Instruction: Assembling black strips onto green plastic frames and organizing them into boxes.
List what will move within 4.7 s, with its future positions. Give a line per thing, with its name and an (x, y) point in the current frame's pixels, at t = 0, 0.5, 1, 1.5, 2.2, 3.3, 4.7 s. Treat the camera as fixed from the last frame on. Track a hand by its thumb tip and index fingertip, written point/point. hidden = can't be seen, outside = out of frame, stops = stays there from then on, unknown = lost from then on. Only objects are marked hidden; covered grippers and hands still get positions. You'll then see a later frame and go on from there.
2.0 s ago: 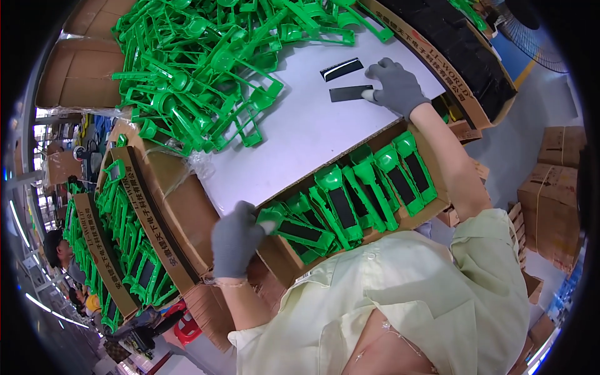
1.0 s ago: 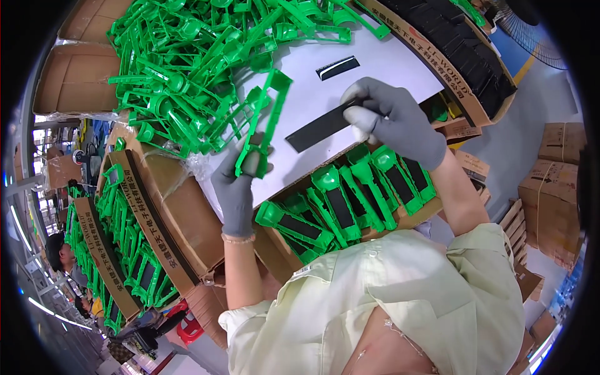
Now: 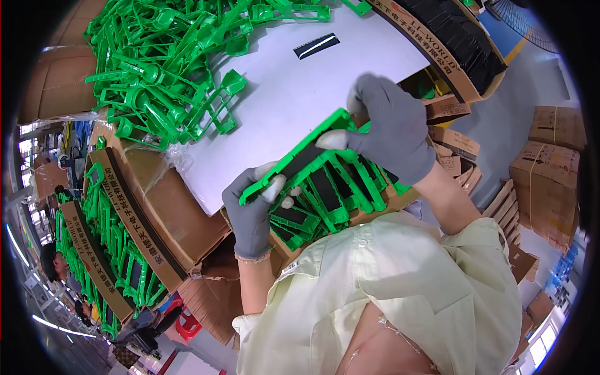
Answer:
black strip: (304, 158) (330, 191) (326, 195) (326, 195) (326, 195) (326, 195) hidden
green plastic frame: (295, 157) (322, 191) (319, 194) (319, 194) (319, 194) (319, 194) hidden
black strip: (316, 46) (316, 46) (313, 50) (311, 52) (318, 59) (307, 146) hidden
green plastic frame: (215, 100) (215, 100) (225, 92) (210, 94) (251, 139) (292, 150) (315, 182)
left hand: (280, 178)/(279, 165) (304, 190)/(296, 178) (229, 107)/(223, 78) (214, 88)/(194, 56) (215, 151)/(229, 141) (269, 168)/(272, 156) (292, 194)/(288, 187)
right hand: (327, 134)/(345, 99) (353, 191)/(363, 178) (313, 51)/(303, 43) (322, 55)/(307, 47) (328, 62)/(310, 51) (324, 137)/(321, 130) (337, 193)/(343, 175)

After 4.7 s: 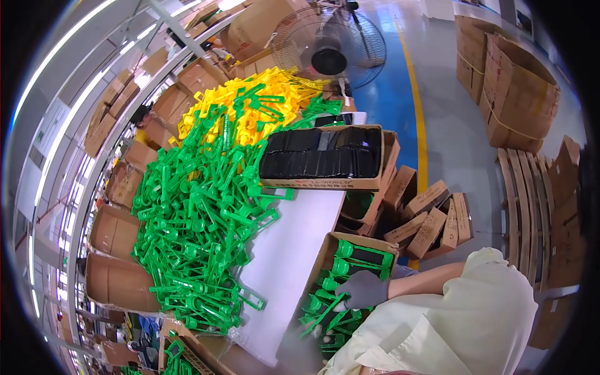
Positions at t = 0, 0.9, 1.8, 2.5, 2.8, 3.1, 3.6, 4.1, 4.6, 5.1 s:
green plastic frame: (325, 313) (335, 305) (344, 304) hidden hidden hidden hidden hidden hidden hidden
cardboard box of black strips: (322, 157) (322, 157) (321, 158) (327, 160) (326, 166) (321, 176) (311, 183) (293, 214) (299, 217) (299, 218)
black strip: hidden hidden hidden hidden hidden hidden hidden (329, 128) (342, 123) (320, 110)
left hand: (316, 327)/(312, 325) (324, 311)/(309, 302) (337, 327)/(327, 318) (317, 217)/(305, 203) (305, 208)/(289, 195) (331, 209)/(323, 208) (288, 218)/(291, 206) (254, 257)/(267, 245) (263, 268)/(268, 261) (263, 268)/(269, 262)
right hand: (338, 311)/(340, 299) (358, 304)/(358, 296) (369, 136)/(334, 135) (360, 126)/(366, 126) (359, 129)/(366, 132) (357, 143)/(365, 148) (337, 151)/(352, 155) (315, 229)/(327, 248) (355, 130)/(350, 118) (338, 101)/(333, 96)

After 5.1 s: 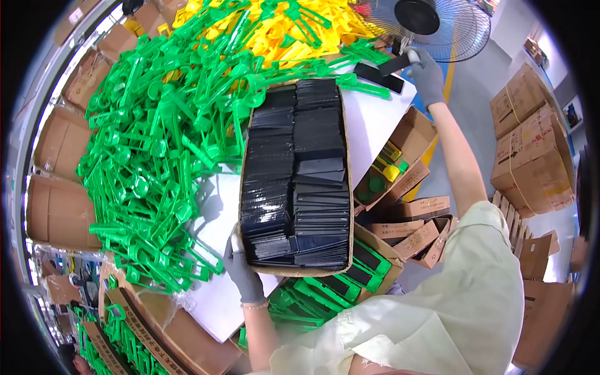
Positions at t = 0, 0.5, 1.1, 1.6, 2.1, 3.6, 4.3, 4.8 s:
cardboard box of black strips: (295, 176) (298, 176) (297, 185) (293, 193) (294, 192) (293, 193) (290, 194) (321, 196)
black strip: (395, 64) (271, 167) stops
bunch of green plastic frames: (328, 77) (328, 77) (328, 77) (319, 76) (301, 76) hidden hidden hidden
left hand: (234, 236)/(241, 224) (248, 265)/(246, 252) (242, 262)/(256, 248) (211, 253)/(219, 236) (214, 257)/(221, 242) (218, 254)/(225, 241) (238, 265)/(248, 252) (242, 256)/(252, 241)
right hand: (406, 62)/(402, 53) (330, 55)/(332, 60) (344, 76)/(345, 85) (337, 87)/(334, 59) (318, 90)/(309, 65) (322, 63)/(332, 60) (336, 96)/(335, 114) (389, 116)/(379, 123)

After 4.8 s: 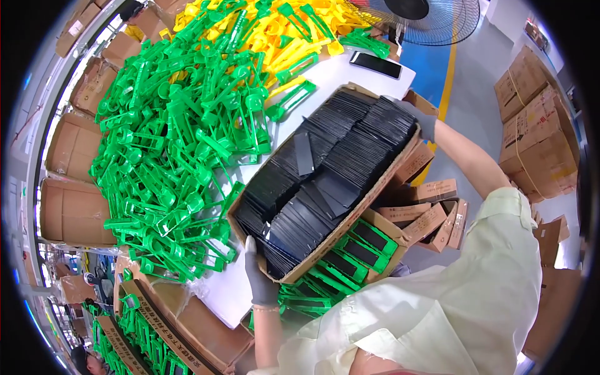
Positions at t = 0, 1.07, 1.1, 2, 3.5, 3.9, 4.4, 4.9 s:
cardboard box of black strips: (323, 180) (368, 117) (367, 116) (355, 112) (344, 118) stops
stack of black strips: hidden hidden hidden hidden (370, 121) (291, 185) (286, 170) (285, 171)
left hand: (251, 241)/(260, 227) (285, 76)/(275, 78) (285, 78)/(272, 79) (362, 150)/(359, 131) (273, 216)/(264, 200) (312, 199)/(269, 170) (307, 200)/(267, 157) (260, 130)/(263, 116)
right hand: (388, 102)/(379, 110) (444, 140)/(421, 144) (438, 140)/(417, 143) (397, 156)/(385, 122) (382, 148)/(348, 106) (310, 192)/(283, 167) (302, 184)/(283, 153) (315, 189)/(315, 178)

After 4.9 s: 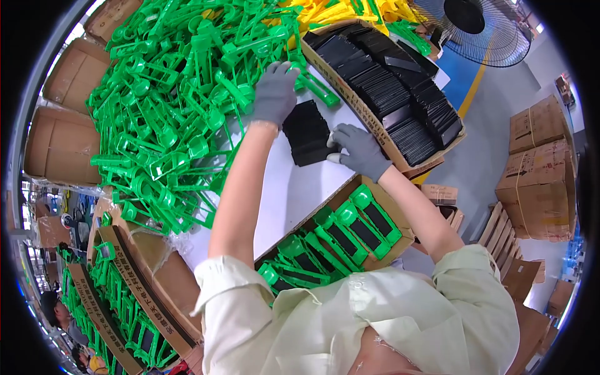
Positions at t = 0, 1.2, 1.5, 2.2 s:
green plastic frame: hidden (244, 141) (209, 152) (275, 222)
black strip: hidden (315, 150) (316, 150) (336, 190)
left hand: (291, 82)/(298, 69) (211, 138)/(216, 132) (187, 161)/(191, 136) (260, 247)/(258, 234)
right hand: (333, 157)/(336, 146) (336, 156)/(339, 146) (338, 156)/(340, 147) (361, 181)/(354, 180)

